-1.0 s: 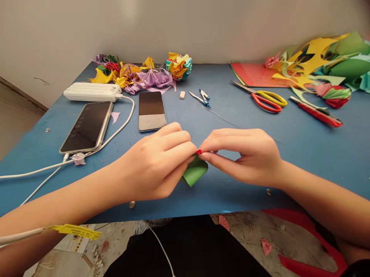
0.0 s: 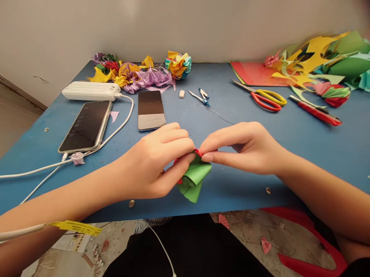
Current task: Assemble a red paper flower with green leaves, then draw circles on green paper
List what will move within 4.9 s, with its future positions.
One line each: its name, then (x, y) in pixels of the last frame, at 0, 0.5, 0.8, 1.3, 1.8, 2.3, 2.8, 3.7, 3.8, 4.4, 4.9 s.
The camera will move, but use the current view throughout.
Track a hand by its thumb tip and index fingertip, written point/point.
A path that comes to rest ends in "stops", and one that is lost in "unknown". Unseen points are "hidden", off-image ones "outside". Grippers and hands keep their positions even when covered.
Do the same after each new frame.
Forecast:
red paper flower with green leaves: (193, 175) (194, 184) (192, 190) (193, 192) (201, 183) (200, 178) (199, 181) (197, 187) (198, 186) (196, 186) (199, 176)
left hand: (189, 156)/(188, 167) (191, 162)/(186, 177) (192, 164)/(182, 180) (191, 173)/(180, 185) (190, 173)/(183, 175) (190, 166)/(192, 169) (187, 166)/(187, 172) (190, 171)/(186, 174) (193, 172)/(185, 175) (191, 166)/(183, 177) (194, 163)/(189, 174)
right hand: (207, 161)/(199, 161) (206, 168)/(198, 169) (205, 167)/(198, 171) (206, 173)/(201, 183) (206, 169)/(200, 176) (205, 164)/(197, 168) (201, 165)/(197, 168) (201, 170)/(196, 175) (201, 169)/(196, 173) (206, 170)/(200, 174) (208, 168)/(199, 170)

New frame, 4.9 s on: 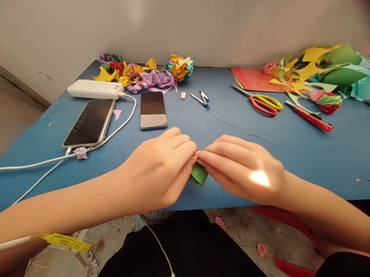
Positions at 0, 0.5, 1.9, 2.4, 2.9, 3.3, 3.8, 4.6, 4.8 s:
red paper flower with green leaves: (198, 172) (197, 172) (186, 142) (185, 149) (182, 150) (180, 158) (182, 153) (189, 161) (188, 165)
left hand: (194, 159)/(188, 170) (192, 164)/(191, 172) (187, 161)/(186, 158) (184, 141)/(190, 139) (181, 144)/(187, 143) (180, 143)/(179, 148) (191, 155)/(189, 151) (188, 150)/(180, 154) (186, 153)/(185, 154)
right hand: (207, 164)/(198, 166) (203, 161)/(199, 166) (198, 157)/(187, 126) (200, 146)/(192, 134) (195, 150)/(194, 143) (193, 155)/(190, 153) (195, 151)/(190, 148) (199, 153)/(188, 154) (199, 155)/(188, 156)

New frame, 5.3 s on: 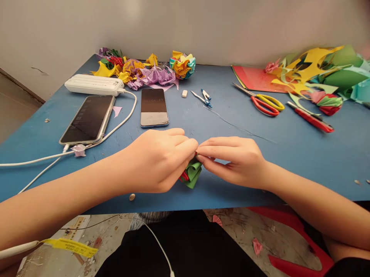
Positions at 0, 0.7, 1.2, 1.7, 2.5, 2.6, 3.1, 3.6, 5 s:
red paper flower with green leaves: (191, 172) (193, 175) (195, 177) (195, 179) (191, 147) (192, 144) (193, 124) (188, 127) (186, 134)
left hand: (187, 155)/(182, 163) (193, 158)/(182, 165) (191, 162)/(187, 169) (185, 163)/(186, 169) (181, 107)/(183, 109) (181, 103)/(191, 115) (190, 121)/(194, 111) (185, 112)/(191, 114) (181, 125)/(197, 125)
right hand: (204, 159)/(193, 161) (202, 164)/(198, 166) (205, 163)/(197, 167) (202, 165)/(196, 169) (212, 151)/(206, 151) (215, 146)/(208, 145) (210, 132)/(204, 126) (209, 124)/(200, 124) (204, 131)/(200, 119)

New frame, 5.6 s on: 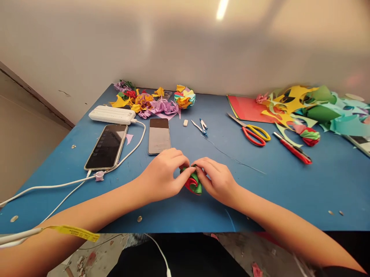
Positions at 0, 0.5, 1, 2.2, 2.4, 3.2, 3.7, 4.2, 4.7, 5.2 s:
red paper flower with green leaves: (194, 182) (194, 188) (194, 189) (198, 173) (197, 172) (185, 160) (184, 161) (184, 162) (185, 169) (185, 174)
left hand: (191, 168)/(190, 171) (190, 174)/(189, 181) (187, 178)/(190, 183) (185, 152)/(188, 149) (192, 165)/(202, 164) (197, 169)/(190, 157) (196, 170)/(186, 152) (194, 173)/(187, 151) (196, 182)/(193, 151) (193, 173)/(193, 160)
right hand: (199, 171)/(191, 167) (197, 178)/(193, 177) (199, 180)/(192, 180) (212, 174)/(211, 172) (211, 174)/(210, 171) (209, 171)/(200, 158) (203, 167)/(201, 152) (210, 159)/(205, 151) (199, 171)/(194, 169) (198, 176)/(191, 172)

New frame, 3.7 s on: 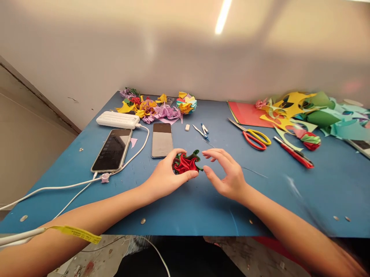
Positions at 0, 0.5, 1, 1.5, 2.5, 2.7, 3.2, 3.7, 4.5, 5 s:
red paper flower with green leaves: (186, 163) (186, 164) (187, 172) (187, 176) (187, 176) (188, 179) (192, 183) (193, 185) (195, 183) (196, 187)
left hand: (197, 172)/(188, 154) (196, 175)/(189, 154) (198, 184)/(194, 154) (195, 175)/(195, 163) (196, 186)/(196, 171) (199, 190)/(197, 173) (200, 174)/(197, 173) (202, 178)/(198, 174) (190, 178)/(197, 171) (192, 183)/(194, 181)
right hand: (205, 169)/(203, 154) (211, 161)/(206, 153) (201, 174)/(196, 171) (200, 178)/(193, 174) (207, 175)/(196, 170) (201, 181)/(193, 172) (201, 177)/(196, 173) (201, 176)/(198, 173) (203, 176)/(199, 174) (199, 179)/(195, 176)

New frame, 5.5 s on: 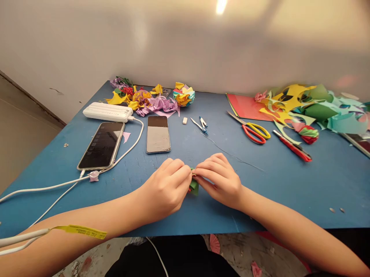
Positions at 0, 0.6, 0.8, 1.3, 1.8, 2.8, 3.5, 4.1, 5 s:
red paper flower with green leaves: (194, 184) (193, 150) (196, 145) (195, 142) stops
red paper sheet: (250, 106) (250, 106) (250, 106) (250, 106) (250, 106) (248, 98) (250, 96) (254, 101) (250, 100)
left hand: (187, 181)/(188, 185) (183, 176)/(193, 170) (187, 185)/(191, 183) (191, 218)/(211, 212) outside (188, 192)/(176, 192) (196, 172)/(183, 178) (221, 185)/(207, 185) (218, 177)/(207, 178)
right hand: (198, 177)/(193, 175) (208, 152)/(206, 149) (207, 146)/(206, 142) (216, 150)/(207, 147) (216, 146)/(208, 145) (240, 111)/(241, 107) (244, 111)/(248, 109) (237, 114)/(240, 111) (236, 117)/(240, 115)

